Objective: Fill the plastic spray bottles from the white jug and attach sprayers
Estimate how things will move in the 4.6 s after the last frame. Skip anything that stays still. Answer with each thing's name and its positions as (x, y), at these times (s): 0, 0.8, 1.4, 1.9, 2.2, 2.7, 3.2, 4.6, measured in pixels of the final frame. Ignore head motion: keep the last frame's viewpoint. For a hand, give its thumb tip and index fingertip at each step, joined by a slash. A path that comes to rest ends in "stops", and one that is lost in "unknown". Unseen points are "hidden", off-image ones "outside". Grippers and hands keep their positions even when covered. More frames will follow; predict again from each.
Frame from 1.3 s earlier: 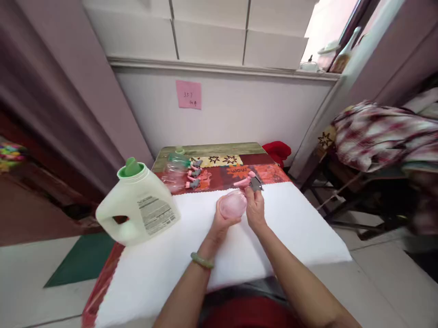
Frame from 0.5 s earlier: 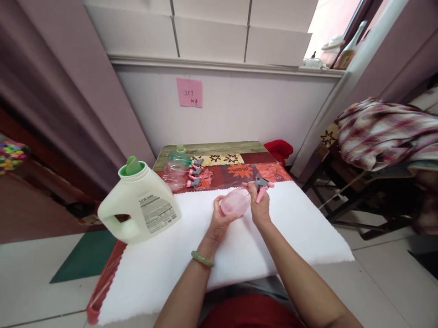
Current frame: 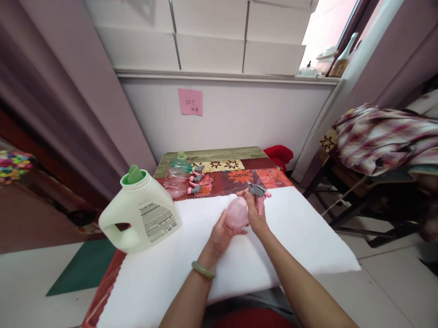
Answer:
pink spray bottle with sprayer: (239, 210) (237, 208) (236, 220) (233, 219) (230, 218) (230, 214) stops
left hand: (227, 208)/(240, 207) (237, 223)/(231, 206) (221, 207)/(247, 229) (224, 206)/(234, 207) (224, 205)/(234, 204) (222, 206)/(230, 204) (225, 205)/(231, 203) (222, 203)/(233, 202)
right hand: (247, 193)/(242, 193) (244, 190)/(240, 188) (239, 202)/(239, 204) (232, 199)/(232, 205) (229, 199)/(230, 195) (276, 200)/(285, 191) unknown

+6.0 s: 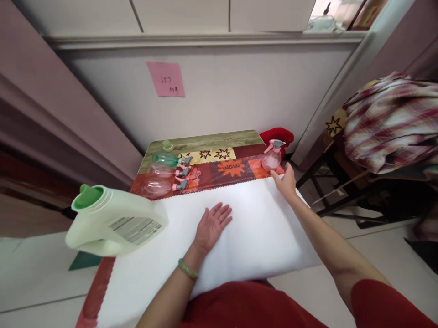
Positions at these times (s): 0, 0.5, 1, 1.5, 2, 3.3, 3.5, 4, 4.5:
left hand: (209, 206)/(221, 205) (225, 242)/(218, 219) (230, 245)/(225, 220) stops
right hand: (272, 172)/(287, 163) (269, 210)/(274, 197) (264, 162)/(282, 154) (258, 165)/(271, 158) unknown

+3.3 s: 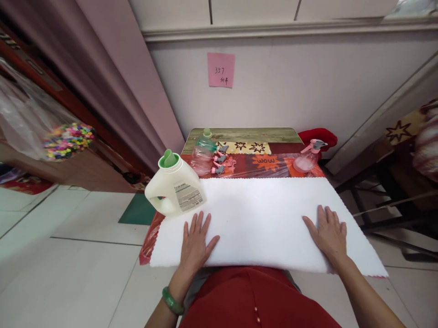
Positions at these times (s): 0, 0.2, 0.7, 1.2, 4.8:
clear pink plastic bottle: (201, 169) (201, 169) (201, 169) (201, 169) (263, 186)
grey and pink trigger sprayer: (219, 169) (219, 169) (219, 169) (219, 169) (266, 170)
right hand: (306, 218)/(321, 208) (307, 218)/(320, 208) (278, 215)/(286, 198) (274, 203)/(274, 198) (254, 188)/(262, 172)

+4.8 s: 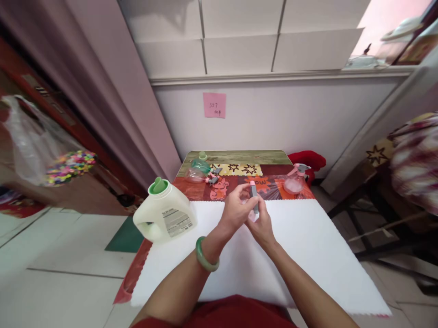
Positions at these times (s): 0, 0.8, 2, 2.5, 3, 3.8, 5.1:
clear pink plastic bottle: (250, 211) (244, 220) (236, 237) (218, 221) (239, 209) (241, 209) (245, 208)
grey and pink trigger sprayer: (254, 194) (275, 193) (300, 180) (295, 210) (302, 217) stops
left hand: (259, 198)/(255, 187) (246, 236)/(238, 213) (221, 226)/(240, 243) (216, 232)/(220, 222) (245, 219)/(234, 203) (246, 221)/(233, 201) (154, 220)/(153, 220)
right hand: (242, 212)/(251, 196) (264, 189)/(264, 205) (299, 178)/(290, 194) (296, 216)/(298, 211) (308, 227)/(310, 214) (241, 218)/(255, 201) (219, 242)/(223, 226)

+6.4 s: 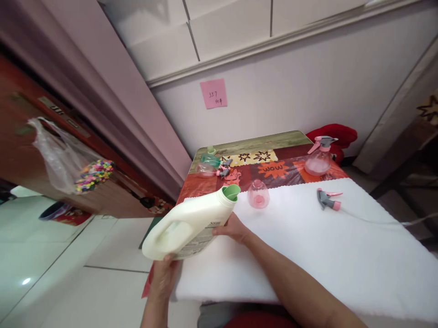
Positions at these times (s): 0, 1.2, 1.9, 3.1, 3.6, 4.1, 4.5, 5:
white jug with green spout: (192, 226) (191, 213) (193, 210) (192, 207) stops
left hand: (170, 249)/(168, 231) (189, 231)/(172, 212) (190, 226)/(173, 207) (192, 222)/(174, 202) (192, 219)/(175, 200) stops
right hand: (211, 236)/(207, 215) (231, 202)/(232, 198) (233, 199)/(233, 196) stops

